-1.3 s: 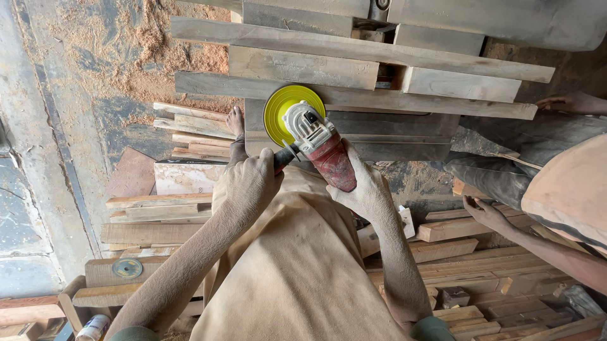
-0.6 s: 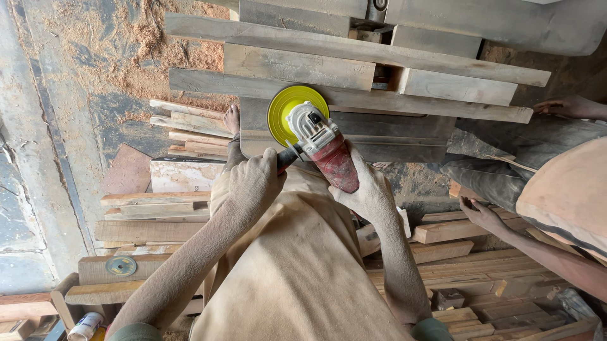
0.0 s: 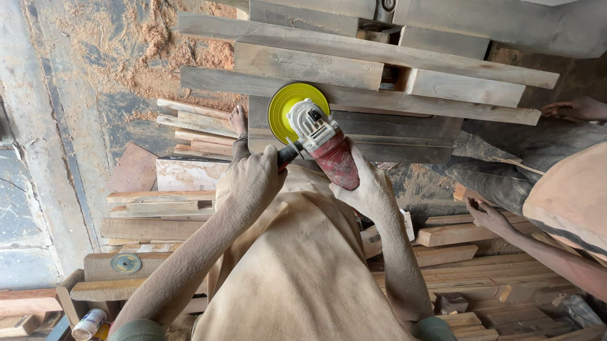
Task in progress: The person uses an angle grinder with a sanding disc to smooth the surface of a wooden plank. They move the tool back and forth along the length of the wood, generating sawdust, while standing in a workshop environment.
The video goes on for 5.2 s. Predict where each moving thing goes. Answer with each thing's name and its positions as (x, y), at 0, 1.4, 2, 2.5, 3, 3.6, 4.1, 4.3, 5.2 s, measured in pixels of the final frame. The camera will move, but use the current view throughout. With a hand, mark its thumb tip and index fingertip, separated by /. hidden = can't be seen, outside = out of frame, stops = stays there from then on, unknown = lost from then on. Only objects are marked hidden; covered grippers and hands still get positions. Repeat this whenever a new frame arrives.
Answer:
red angle grinder with yellow sanding disc: (317, 134) (252, 123) (210, 110) (211, 111) (217, 115) (228, 113) (228, 112) (227, 112) (311, 123)
left hand: (281, 166)/(270, 163) (226, 162)/(215, 161) (195, 150)/(182, 154) (194, 153)/(182, 159) (201, 157)/(188, 162) (211, 156)/(203, 150) (213, 156)/(205, 154) (212, 157)/(205, 146) (282, 161)/(271, 160)
right hand: (332, 188)/(350, 136) (280, 174)/(283, 116) (242, 159)/(237, 99) (247, 162)/(239, 100) (256, 165)/(247, 104) (267, 163)/(261, 102) (266, 161)/(260, 100) (266, 160)/(260, 99) (336, 176)/(348, 121)

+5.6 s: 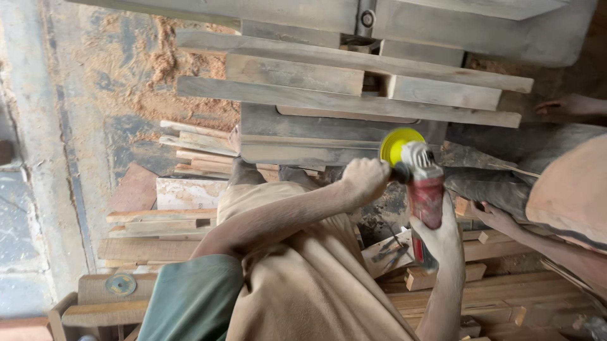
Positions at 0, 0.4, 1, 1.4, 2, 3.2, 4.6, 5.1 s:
red angle grinder with yellow sanding disc: (422, 175) (392, 172) (354, 142) (383, 141) (422, 145) (251, 91) (331, 98) (174, 88)
left hand: (374, 179)/(371, 177) (352, 180)/(343, 172) (319, 164)/(309, 158) (348, 166)/(337, 154) (384, 161)/(372, 154) (226, 134)/(214, 137) (289, 119)/(280, 111) (133, 121)/(124, 126)
right hand: (408, 220)/(438, 185) (381, 219)/(415, 187) (362, 191)/(385, 148) (387, 191)/(413, 149) (418, 193)/(445, 157) (285, 148)/(288, 86) (329, 152)/(357, 109) (205, 147)/(222, 96)

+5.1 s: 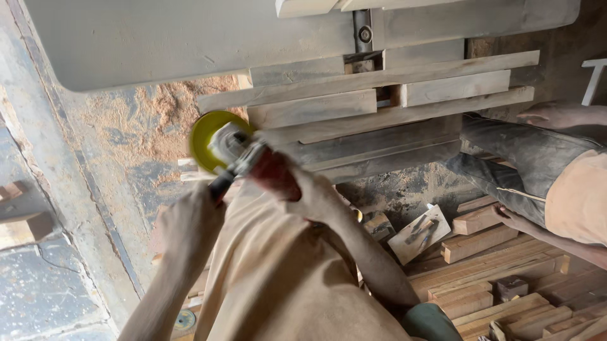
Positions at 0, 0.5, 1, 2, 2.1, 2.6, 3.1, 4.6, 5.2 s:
red angle grinder with yellow sanding disc: (245, 157) (383, 125) (347, 129) (241, 161) (256, 158) (348, 147) (406, 150) (314, 146) (270, 157)
left hand: (219, 195)/(211, 200) (337, 147)/(328, 138) (308, 152)/(297, 146) (216, 196)/(206, 200) (228, 192)/(219, 196) (310, 173)/(301, 170) (363, 171)/(351, 161) (280, 176)/(267, 171) (244, 189)/(234, 190)
right hand: (281, 202)/(287, 154) (378, 181)/(410, 137) (348, 182)/(377, 137) (277, 207)/(276, 155) (284, 205)/(289, 153) (360, 199)/(382, 149) (401, 205)/(433, 161) (324, 197)/(340, 149) (296, 203)/(298, 151)

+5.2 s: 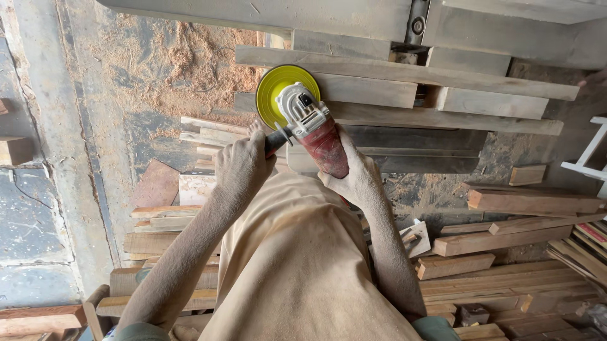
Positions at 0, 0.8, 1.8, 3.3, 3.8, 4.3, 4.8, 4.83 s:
red angle grinder with yellow sanding disc: (307, 120) (366, 126) (431, 124) (324, 106) (294, 114) (410, 112) (423, 106) (424, 106)
left hand: (269, 148)/(259, 146) (324, 154)/(312, 150) (384, 134)/(376, 125) (280, 130)/(269, 125) (253, 140)/(245, 145) (358, 124)/(351, 115) (372, 120)/(366, 112) (372, 120)/(366, 113)
right hand: (321, 174)/(341, 121) (372, 183)/(400, 130) (412, 175)/(456, 140) (326, 162)/(353, 114) (310, 173)/(332, 118) (394, 168)/(437, 130) (409, 163)/(454, 127) (410, 164)/(454, 127)

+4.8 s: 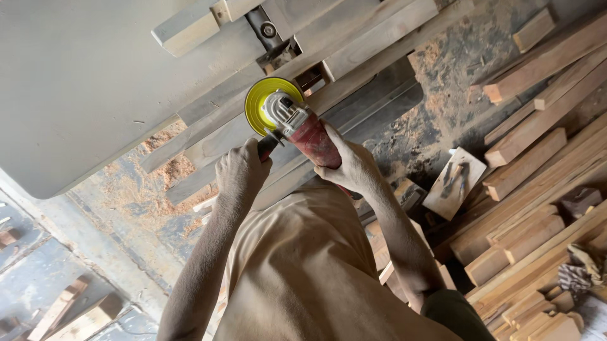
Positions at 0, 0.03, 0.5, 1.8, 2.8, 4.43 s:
red angle grinder with yellow sanding disc: (293, 120) (293, 120) (297, 122) (257, 142) (214, 167) (188, 227)
left hand: (265, 157)/(257, 155) (265, 157)/(257, 155) (267, 159)/(259, 157) (234, 180)/(225, 179) (197, 209)/(190, 211) (193, 230)/(187, 237)
right hand: (316, 171)/(327, 119) (317, 171)/(327, 119) (320, 172)/(329, 122) (286, 190)/(288, 137) (252, 206)/(242, 154) (246, 254)/(212, 209)

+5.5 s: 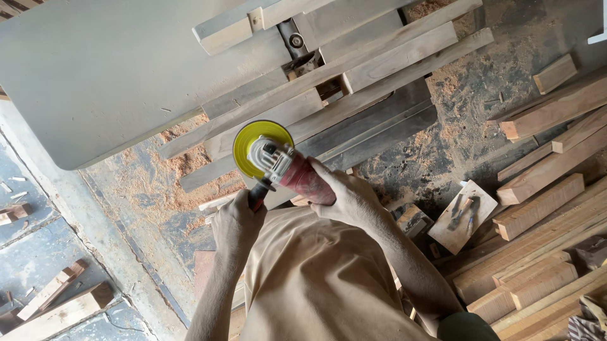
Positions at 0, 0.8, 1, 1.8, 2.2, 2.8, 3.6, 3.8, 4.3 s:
red angle grinder with yellow sanding disc: (279, 166) (317, 139) (322, 138) (300, 148) (253, 168) (223, 193) (338, 153) stops
left hand: (260, 202)/(249, 206) (289, 169)/(280, 167) (292, 168)/(282, 168) (274, 181)/(264, 181) (239, 208)/(229, 210) (220, 232)/(214, 240) (304, 182)/(296, 178) (304, 182)/(296, 177) (300, 184)/(292, 180)
right hand: (315, 208)/(315, 156) (342, 188)/(355, 137) (345, 185)/(359, 136) (328, 195)/(337, 143) (295, 211)/(285, 158) (279, 224)/(261, 175) (353, 201)/(372, 153) (352, 202)/(371, 154) (347, 204)/(367, 156)

